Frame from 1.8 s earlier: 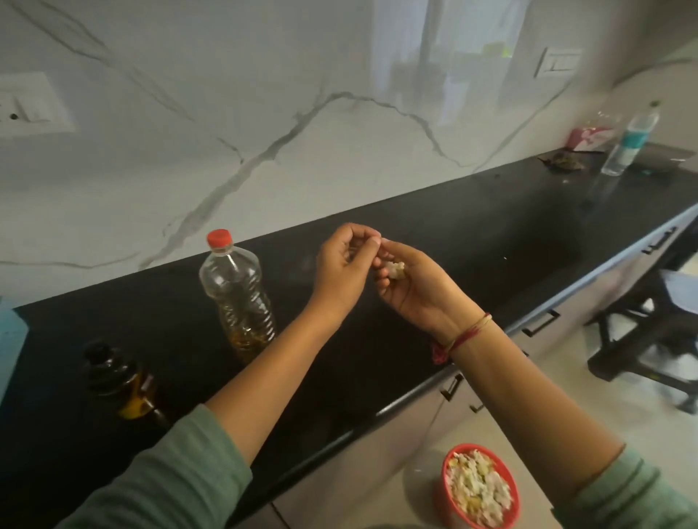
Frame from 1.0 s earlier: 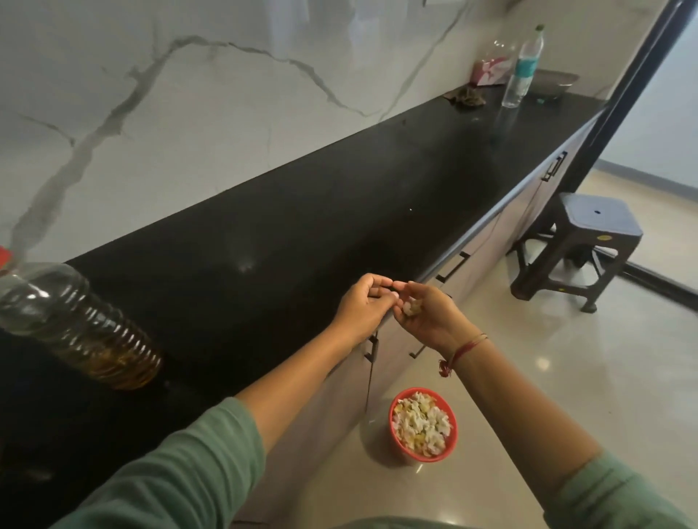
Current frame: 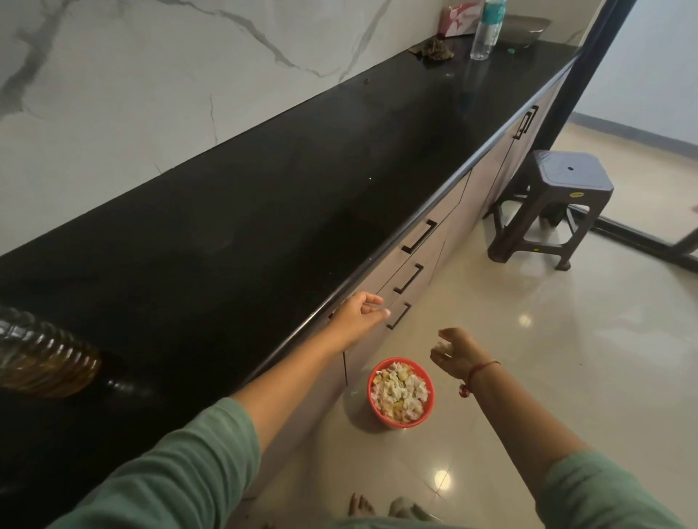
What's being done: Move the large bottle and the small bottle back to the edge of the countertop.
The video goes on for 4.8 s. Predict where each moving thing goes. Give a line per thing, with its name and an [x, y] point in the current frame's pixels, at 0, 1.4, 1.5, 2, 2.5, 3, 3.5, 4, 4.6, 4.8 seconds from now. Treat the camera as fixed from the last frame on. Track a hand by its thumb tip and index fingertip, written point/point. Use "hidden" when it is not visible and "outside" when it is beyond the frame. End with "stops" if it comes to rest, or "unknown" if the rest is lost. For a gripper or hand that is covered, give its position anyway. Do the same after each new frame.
large clear oil bottle with red cap: [27, 351] [27, 351] [27, 351] [27, 351] [27, 351] [27, 351] [27, 351] [27, 351] [27, 351] outside
left hand: [388, 310]/[382, 299] [322, 283]/[322, 270] [289, 279]/[293, 269] [71, 347]/[85, 332] outside outside outside outside outside outside
right hand: [437, 335]/[436, 340] [351, 269]/[347, 268] [313, 262]/[306, 260] [101, 307]/[86, 309] outside outside outside outside outside outside

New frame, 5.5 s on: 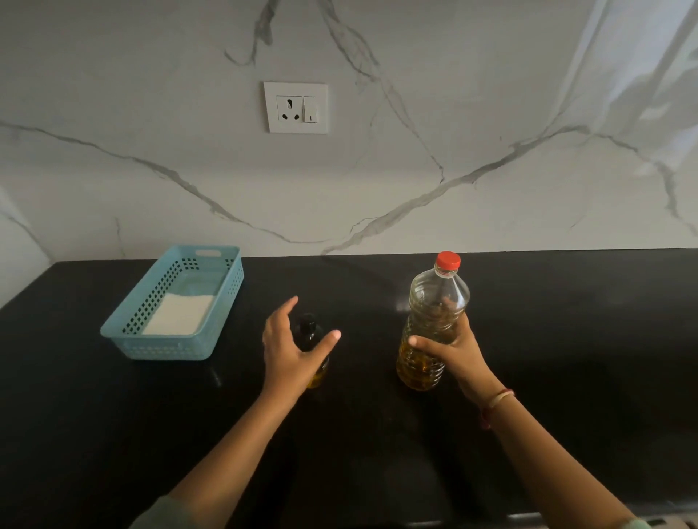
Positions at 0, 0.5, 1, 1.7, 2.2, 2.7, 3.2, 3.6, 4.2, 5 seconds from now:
large clear oil bottle with red cap: [433, 322] [429, 323] [400, 318] [374, 279] [365, 238] [359, 225] [357, 219] stops
small dark bottle with black cap: [312, 349] [312, 349] [312, 348] [312, 347] [312, 334] [307, 318] [306, 310] [306, 311] [308, 316] [310, 315]
left hand: [336, 331]/[297, 295] [336, 340]/[296, 305] [330, 341]/[304, 315] [332, 350]/[310, 319] [332, 339]/[312, 309] [327, 321]/[307, 293] [324, 314]/[307, 287] [327, 315]/[302, 286] [308, 330]/[272, 297] [303, 326]/[272, 295]
right hand: [411, 343]/[434, 301] [404, 339]/[427, 304] [376, 334]/[396, 299] [350, 294]/[369, 265] [345, 249]/[365, 226] [341, 234]/[360, 218] [340, 227]/[359, 214] [344, 226]/[374, 211] [334, 320]/[318, 284] [304, 337]/[299, 306]

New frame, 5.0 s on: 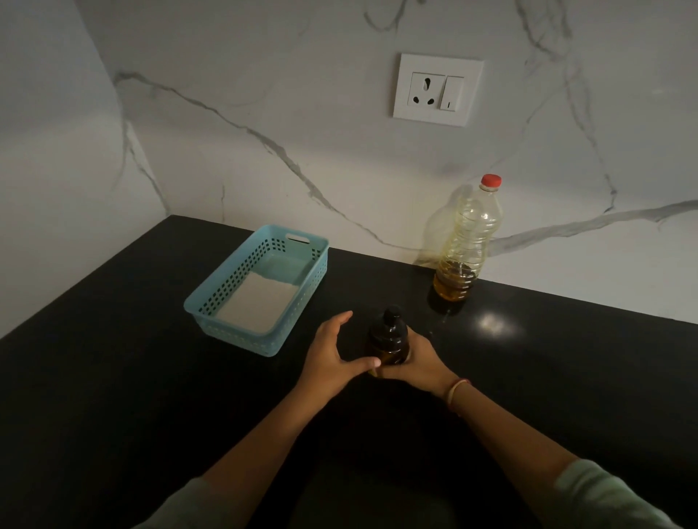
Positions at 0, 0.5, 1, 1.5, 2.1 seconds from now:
small dark bottle with black cap: [388, 341] [405, 274] [405, 253] [409, 253] [410, 255]
left hand: [378, 358]/[351, 309] [369, 346]/[346, 306] [362, 324]/[339, 292] [369, 317]/[347, 286] [370, 320]/[349, 288]
right hand: [376, 369]/[378, 329] [387, 296]/[403, 270] [388, 269]/[408, 250] [392, 269]/[414, 251] [392, 271]/[418, 255]

